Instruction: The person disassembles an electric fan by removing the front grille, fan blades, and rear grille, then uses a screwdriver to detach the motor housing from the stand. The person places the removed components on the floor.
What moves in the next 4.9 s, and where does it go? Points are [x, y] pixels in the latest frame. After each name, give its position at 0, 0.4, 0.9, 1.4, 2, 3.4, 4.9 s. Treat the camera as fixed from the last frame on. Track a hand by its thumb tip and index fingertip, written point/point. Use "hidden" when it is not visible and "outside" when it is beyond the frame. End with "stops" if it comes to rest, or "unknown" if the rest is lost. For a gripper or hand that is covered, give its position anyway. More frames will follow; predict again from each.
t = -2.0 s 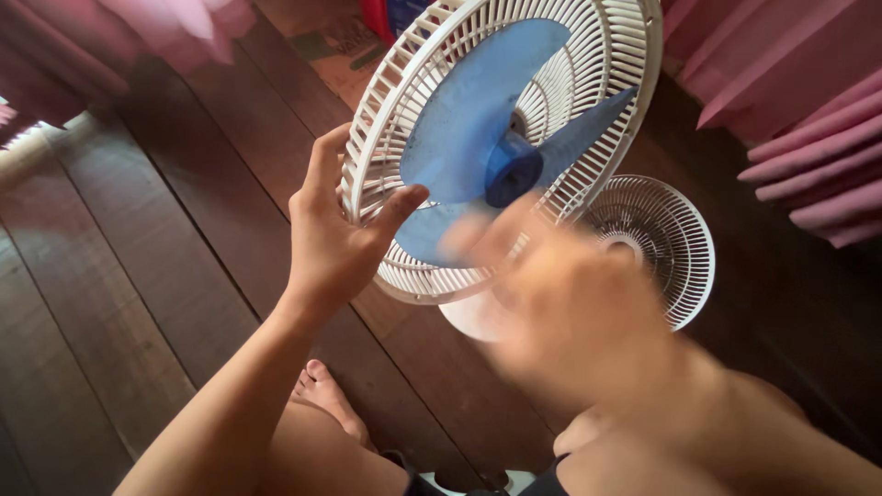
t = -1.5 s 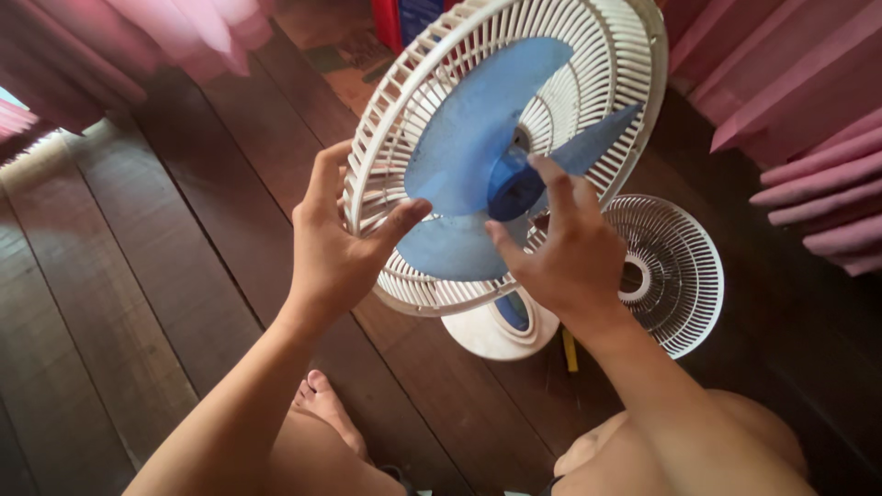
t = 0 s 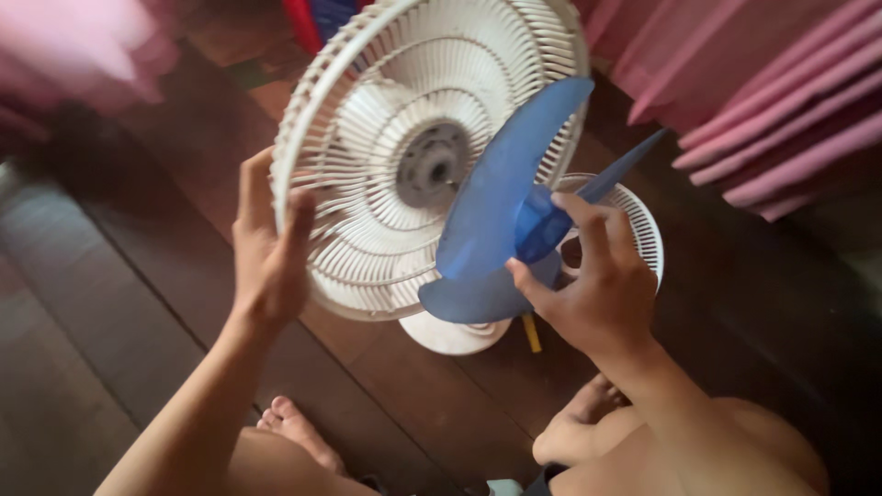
blue three-blade fan propeller: [540, 225] [660, 229] [661, 269] [626, 272] [613, 277] [583, 273] [583, 273]
white table fan with rear grille: [434, 165] [448, 175] [428, 192] [356, 211] [341, 212] [386, 201] [404, 233]
left hand: [308, 193]/[294, 151] [307, 217]/[297, 169] [357, 262]/[345, 240] [379, 335]/[367, 338] [382, 346]/[372, 352] [219, 218]/[232, 168] [228, 220]/[262, 192]
right hand: [515, 262]/[559, 197] [636, 258]/[670, 203] [648, 287]/[666, 251] [616, 287]/[634, 255] [604, 289]/[625, 258] [565, 143]/[521, 154] [566, 181]/[563, 188]

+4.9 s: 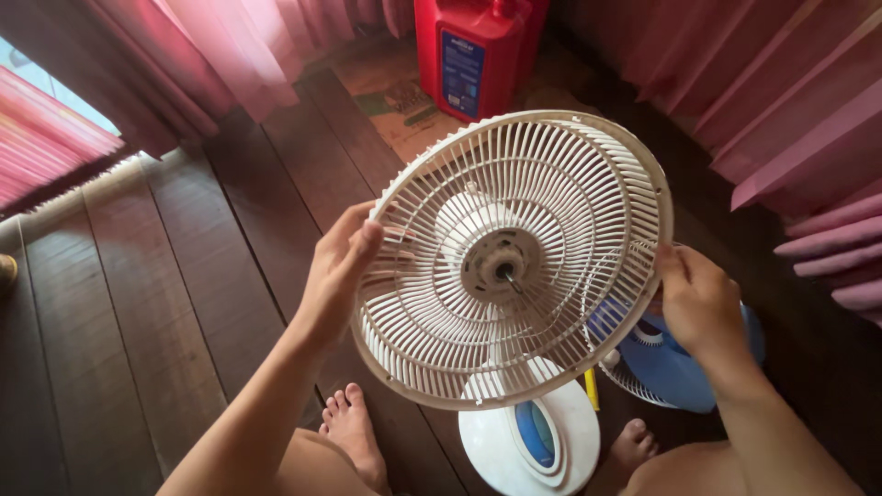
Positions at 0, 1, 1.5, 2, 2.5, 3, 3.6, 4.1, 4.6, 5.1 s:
white table fan with rear grille: [503, 265] [522, 265] [524, 262] stops
white plastic ring nut: [503, 269] [503, 269] [533, 270] [540, 275] stops
left hand: [375, 225]/[393, 207] [407, 242]/[410, 207] [421, 245]/[420, 208] [426, 254]/[423, 211] [429, 257]/[427, 214] [430, 256]/[427, 213] [436, 253]/[430, 211] stops
right hand: [666, 247]/[658, 253] [579, 281]/[614, 242] [509, 294]/[549, 253] [518, 283]/[559, 255] [520, 280]/[559, 269] [518, 286]/[554, 269] [519, 287]/[563, 251] [520, 285]/[562, 267] [518, 294]/[564, 252] [525, 295]/[542, 254]

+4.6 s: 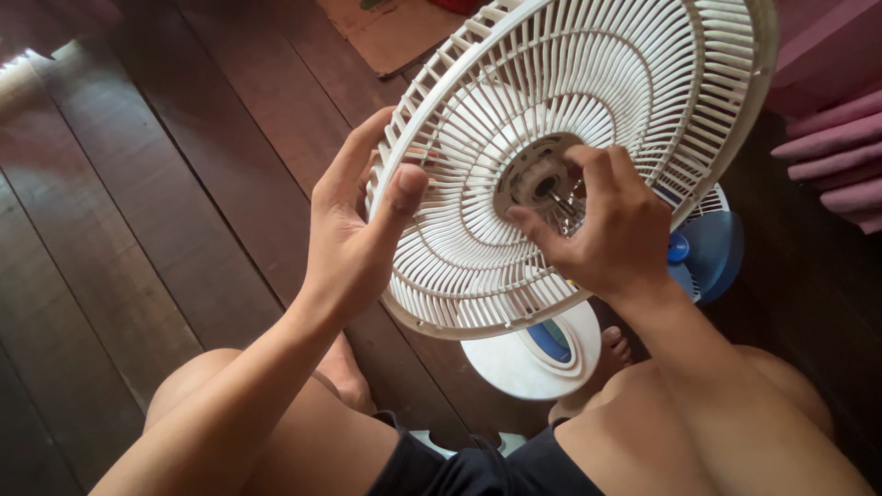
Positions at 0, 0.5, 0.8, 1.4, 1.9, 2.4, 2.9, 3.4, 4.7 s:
right hand: [513, 215]/[572, 160] [522, 216]/[547, 165] [516, 208]/[571, 159] [516, 210]/[575, 161] [531, 217]/[551, 171] [517, 209]/[574, 160] [514, 212]/[574, 158] [527, 215]/[548, 166] [518, 216]/[574, 162]

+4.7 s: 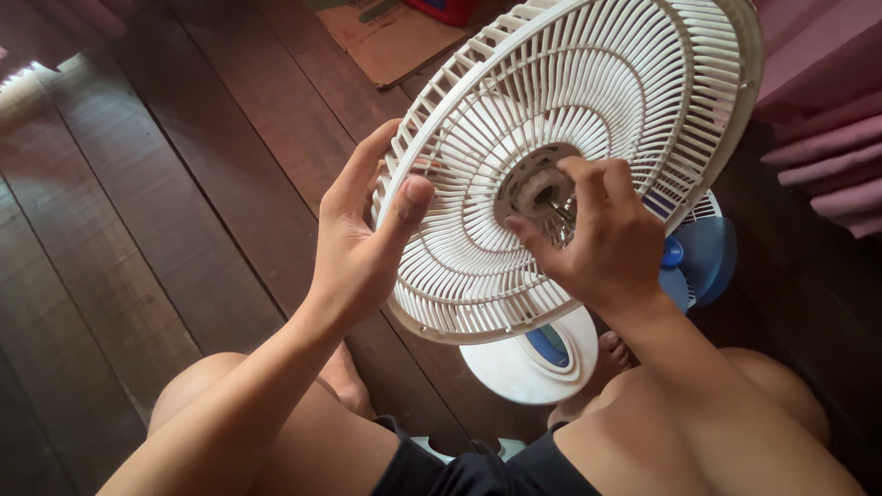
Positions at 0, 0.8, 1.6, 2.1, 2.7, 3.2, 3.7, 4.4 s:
white table fan with rear grille: [540, 186] [540, 189] [542, 191] [542, 192] [545, 190] [535, 178] [530, 181] [478, 162]
white plastic ring nut: [546, 194] [544, 196] [545, 202] [547, 200] [556, 210] [583, 228] [457, 382] hidden
left hand: [427, 183]/[412, 124] [427, 185]/[414, 127] [430, 186]/[416, 128] [432, 187]/[415, 129] [432, 182]/[421, 125] [410, 162]/[405, 108] [429, 171]/[417, 122] [435, 178]/[415, 122]
right hand: [515, 220]/[567, 168] [517, 225]/[566, 167] [531, 228]/[545, 178] [513, 223]/[567, 174] [533, 223]/[565, 178] [552, 241]/[593, 196] [473, 404]/[460, 375] [439, 346]/[433, 323]

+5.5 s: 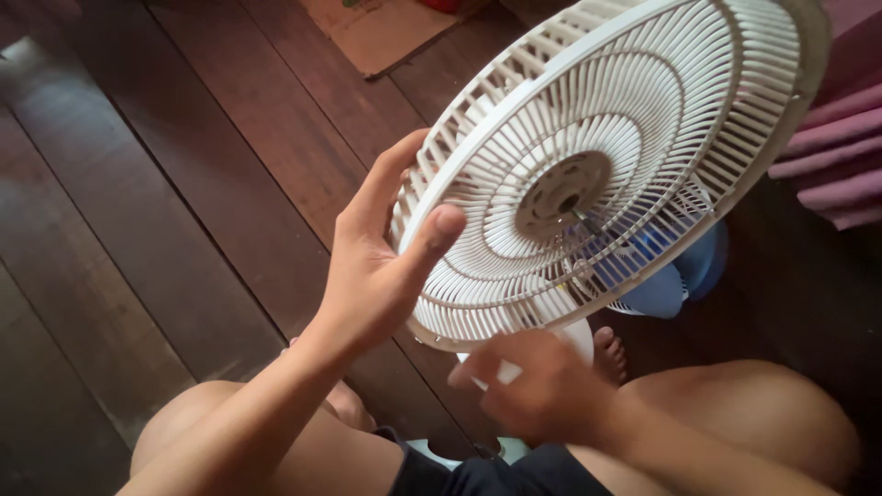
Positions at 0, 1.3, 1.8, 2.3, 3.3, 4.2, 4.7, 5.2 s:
white table fan with rear grille: [564, 196] [570, 214] [558, 203] [555, 177] [522, 190] [543, 201] [541, 189] [543, 179]
yellow-handled screwdriver: hidden [613, 324] [613, 324] [613, 324] [613, 324] [575, 294] [567, 288] [562, 288]
left hand: [462, 213]/[435, 136] [423, 213]/[416, 137] [395, 180]/[401, 159] [361, 189]/[367, 137] [379, 251]/[374, 170] [417, 237]/[378, 163] [423, 246]/[393, 161] [438, 239]/[397, 162]
right hand: [478, 391]/[471, 380] [796, 170]/[768, 134] [828, 147]/[751, 110] [866, 156]/[802, 75] [759, 211]/[723, 150] [538, 253]/[578, 249] [545, 299]/[553, 292] [546, 308]/[560, 282]

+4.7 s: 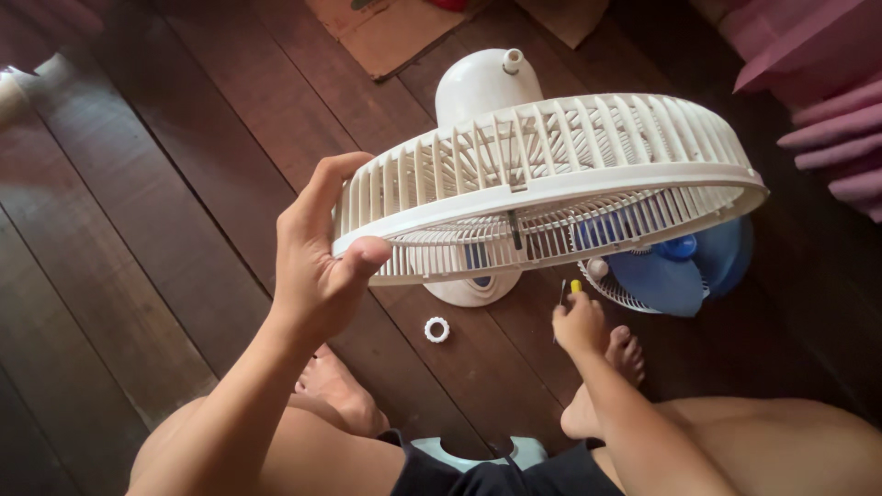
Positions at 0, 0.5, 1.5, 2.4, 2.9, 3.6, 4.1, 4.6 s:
yellow-handled screwdriver: [576, 289] [572, 289] [566, 347] [570, 352] stops
thin black screwdriver: [562, 293] [562, 293] [562, 293] [535, 301] [521, 305] [560, 241] [580, 245] [564, 217]
left hand: [388, 248]/[377, 166] [403, 241]/[381, 167] [419, 249]/[385, 167] [431, 243]/[393, 164] [433, 235]/[393, 162] [446, 243]/[397, 156] [471, 247]/[417, 164] [491, 255]/[423, 179]
right hand: [561, 301]/[569, 294] [563, 311]/[578, 284] [575, 335]/[584, 347] [556, 300]/[569, 302] [523, 308]/[523, 313] [556, 248]/[561, 244] [563, 236]/[569, 234] [556, 217]/[556, 212]

